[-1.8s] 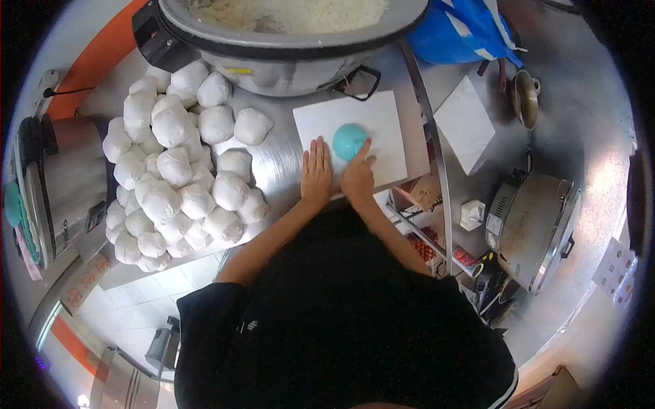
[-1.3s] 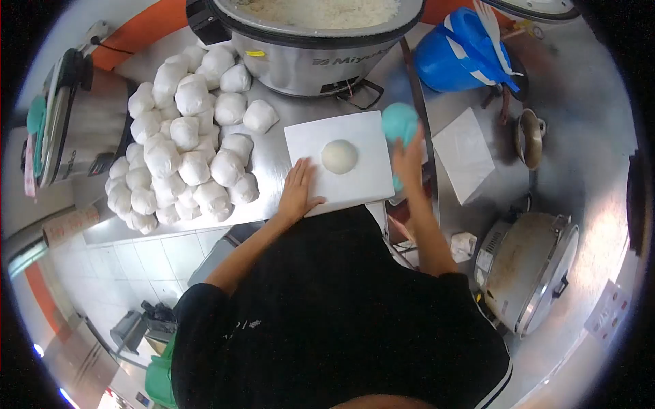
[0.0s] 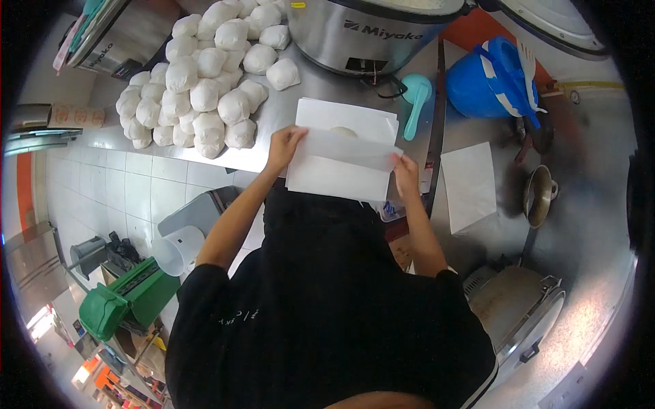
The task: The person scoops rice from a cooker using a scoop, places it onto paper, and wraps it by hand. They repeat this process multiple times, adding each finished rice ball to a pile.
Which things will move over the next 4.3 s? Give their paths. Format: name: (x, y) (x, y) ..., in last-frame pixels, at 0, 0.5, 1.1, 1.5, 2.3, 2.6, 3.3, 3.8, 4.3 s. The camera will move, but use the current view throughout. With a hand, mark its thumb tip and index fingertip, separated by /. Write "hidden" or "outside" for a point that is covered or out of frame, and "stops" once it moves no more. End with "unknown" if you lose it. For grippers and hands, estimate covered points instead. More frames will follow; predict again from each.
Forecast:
left hand: (306, 132)/(305, 132) (330, 148)/(326, 126) (331, 111)/(334, 106) (342, 166)/(344, 139) (344, 171)/(344, 144) (326, 134)/(330, 128) (318, 136)/(320, 132) (318, 139)/(320, 138) (314, 156)/(321, 144)
right hand: (391, 158)/(387, 156) (383, 127)/(386, 118) (385, 130)/(387, 119) (358, 126)/(356, 114) (346, 144)/(341, 130) (358, 156)/(352, 139) (360, 153)/(362, 147) (364, 159)/(363, 152) (357, 174)/(366, 160)

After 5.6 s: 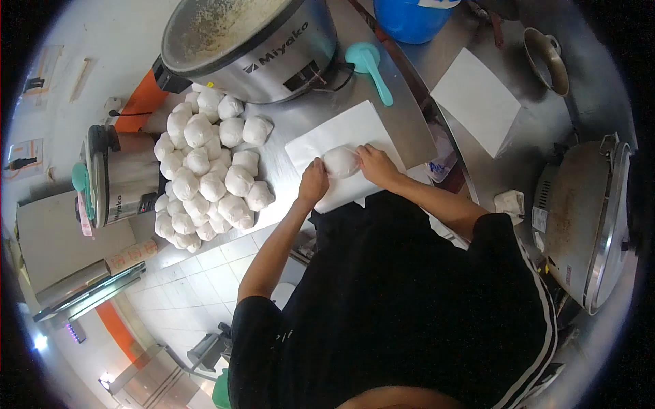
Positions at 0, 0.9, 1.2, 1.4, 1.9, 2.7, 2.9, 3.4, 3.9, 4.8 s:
teal rice scoop: (365, 62) (365, 62) (365, 62) (365, 62) (370, 60) (241, 10) (240, 24) (251, 46) (248, 69) (250, 69)
white paper wrapper with rice: (341, 162) (330, 154) (289, 164) (264, 161) (251, 146) stops
left hand: (322, 168)/(320, 165) (320, 142)/(332, 138) (268, 161)/(280, 151) (251, 163)/(261, 155) (280, 155)/(263, 140) (207, 79)/(146, 70) (210, 79)/(150, 67) (206, 78)/(150, 68) stops
right hand: (361, 159)/(361, 156) (351, 156)/(341, 139) (313, 169)/(305, 146) (332, 131)/(322, 104) (377, 75)/(381, 45) (246, 2)/(251, 2) (242, 13)/(248, 11) (253, 31)/(257, 35) (249, 60)/(252, 63) (249, 59)/(255, 63)

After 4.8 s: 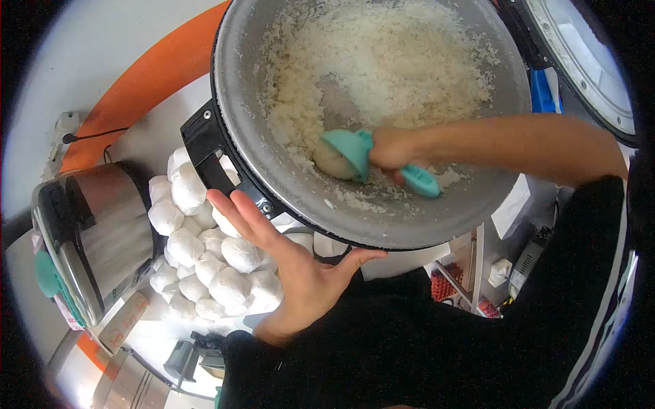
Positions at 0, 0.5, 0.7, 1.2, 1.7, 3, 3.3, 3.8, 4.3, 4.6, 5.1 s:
teal rice scoop: (351, 152) (379, 157) (476, 182) (426, 234) (413, 224) (411, 230) (408, 228) (448, 162) (448, 149) stops
white paper wrapper with rice: (401, 261) (401, 261) (401, 261) (409, 235) (410, 233) (411, 232) (409, 231) (413, 236) (413, 237) (415, 241) (412, 252)
left hand: (381, 253)/(235, 196) (384, 254)/(238, 203) (388, 260)/(362, 248) (399, 260)/(389, 219) (399, 259)/(388, 217) (391, 255)/(402, 212) (390, 254)/(401, 211) (393, 279)/(390, 276) (388, 269)/(383, 262) (394, 278)/(390, 272) (380, 289)/(383, 283)
right hand: (377, 158)/(375, 157) (430, 169)/(416, 173) (501, 221)/(489, 215) (428, 252)/(441, 235) (414, 249)/(430, 223) (423, 249)/(420, 230) (421, 247)/(419, 227) (452, 182)/(471, 158) (444, 254)/(446, 246) (450, 253)/(450, 252) (449, 262)/(446, 259)

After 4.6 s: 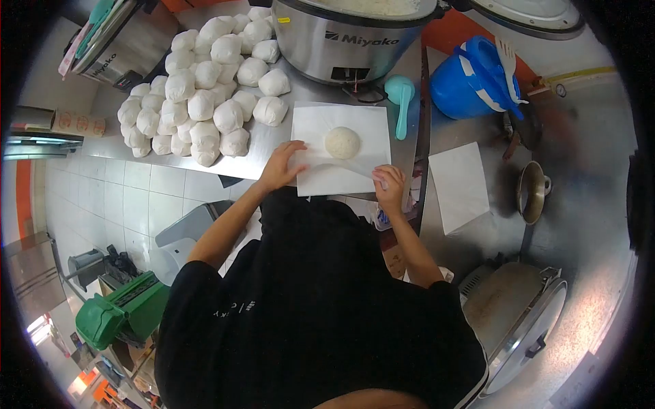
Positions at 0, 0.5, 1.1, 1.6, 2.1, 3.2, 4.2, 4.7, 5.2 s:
white paper wrapper with rice: (342, 143) (335, 157) (338, 154) (339, 150) (330, 154) (338, 158) (338, 169) (338, 171) (346, 162)
left hand: (306, 163)/(304, 153) (287, 169)/(293, 165) (327, 172)/(328, 150) (317, 130)/(326, 120) (337, 191)/(338, 160) (314, 165)/(321, 155) (320, 163)/(317, 162) (323, 162)/(329, 156) (350, 149)/(345, 147)
right hand: (376, 179)/(376, 173) (372, 190)/(370, 188) (373, 146)/(379, 132) (372, 145)/(374, 138) (346, 145)/(342, 137) (355, 182)/(355, 172) (356, 179)/(356, 170) (351, 186)/(357, 174) (354, 182)/(362, 165)

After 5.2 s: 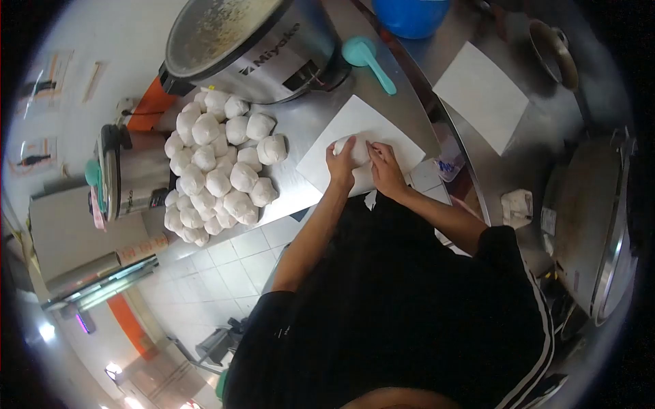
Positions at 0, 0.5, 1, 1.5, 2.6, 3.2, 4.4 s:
teal rice scoop: (363, 56) (363, 56) (362, 53) (372, 60) (260, 1) (249, 56) (265, 70)
white paper wrapper with rice: (353, 151) (294, 165) (176, 217) (150, 172) (146, 79) hidden hidden
left hand: (348, 138)/(346, 138) (282, 159)/(292, 154) (159, 218)/(169, 208) (134, 167)/(147, 164) (150, 69)/(142, 66) (194, 84)/(149, 67) (195, 83)/(152, 65)
right hand: (371, 164)/(368, 145) (325, 160)/(325, 139) (373, 88)/(373, 54) (376, 78)/(378, 53) (253, 0)/outside (248, 44)/(255, 44) (261, 54)/(272, 57)

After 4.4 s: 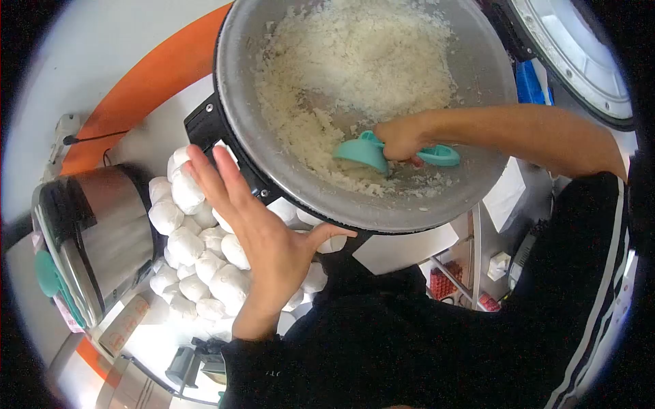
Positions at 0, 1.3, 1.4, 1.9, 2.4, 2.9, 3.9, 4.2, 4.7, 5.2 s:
teal rice scoop: (366, 153) (414, 226) (410, 227) (416, 233) (442, 157) stops
white paper wrapper with rice: (405, 248) (406, 224) (405, 223) (403, 228) (402, 230) (409, 238) (403, 239) (405, 241) (403, 243) (406, 256)
left hand: (350, 226)/(217, 145) (394, 255)/(385, 214) (393, 255)/(384, 213) (381, 258)/(379, 215) (386, 278)/(383, 275) (394, 279)/(393, 268) (354, 272)/(351, 271) (417, 275)/(413, 263) (395, 243)/(395, 239) (422, 277)/(416, 265)
right hand: (400, 155)/(391, 147) (418, 244)/(435, 226) (409, 250)/(431, 230) (420, 254)/(437, 239) (445, 187)/(460, 165) (445, 242)/(442, 239) (439, 230)/(435, 226) (427, 222)/(426, 213) (431, 230)/(434, 220) (417, 255)/(409, 251)

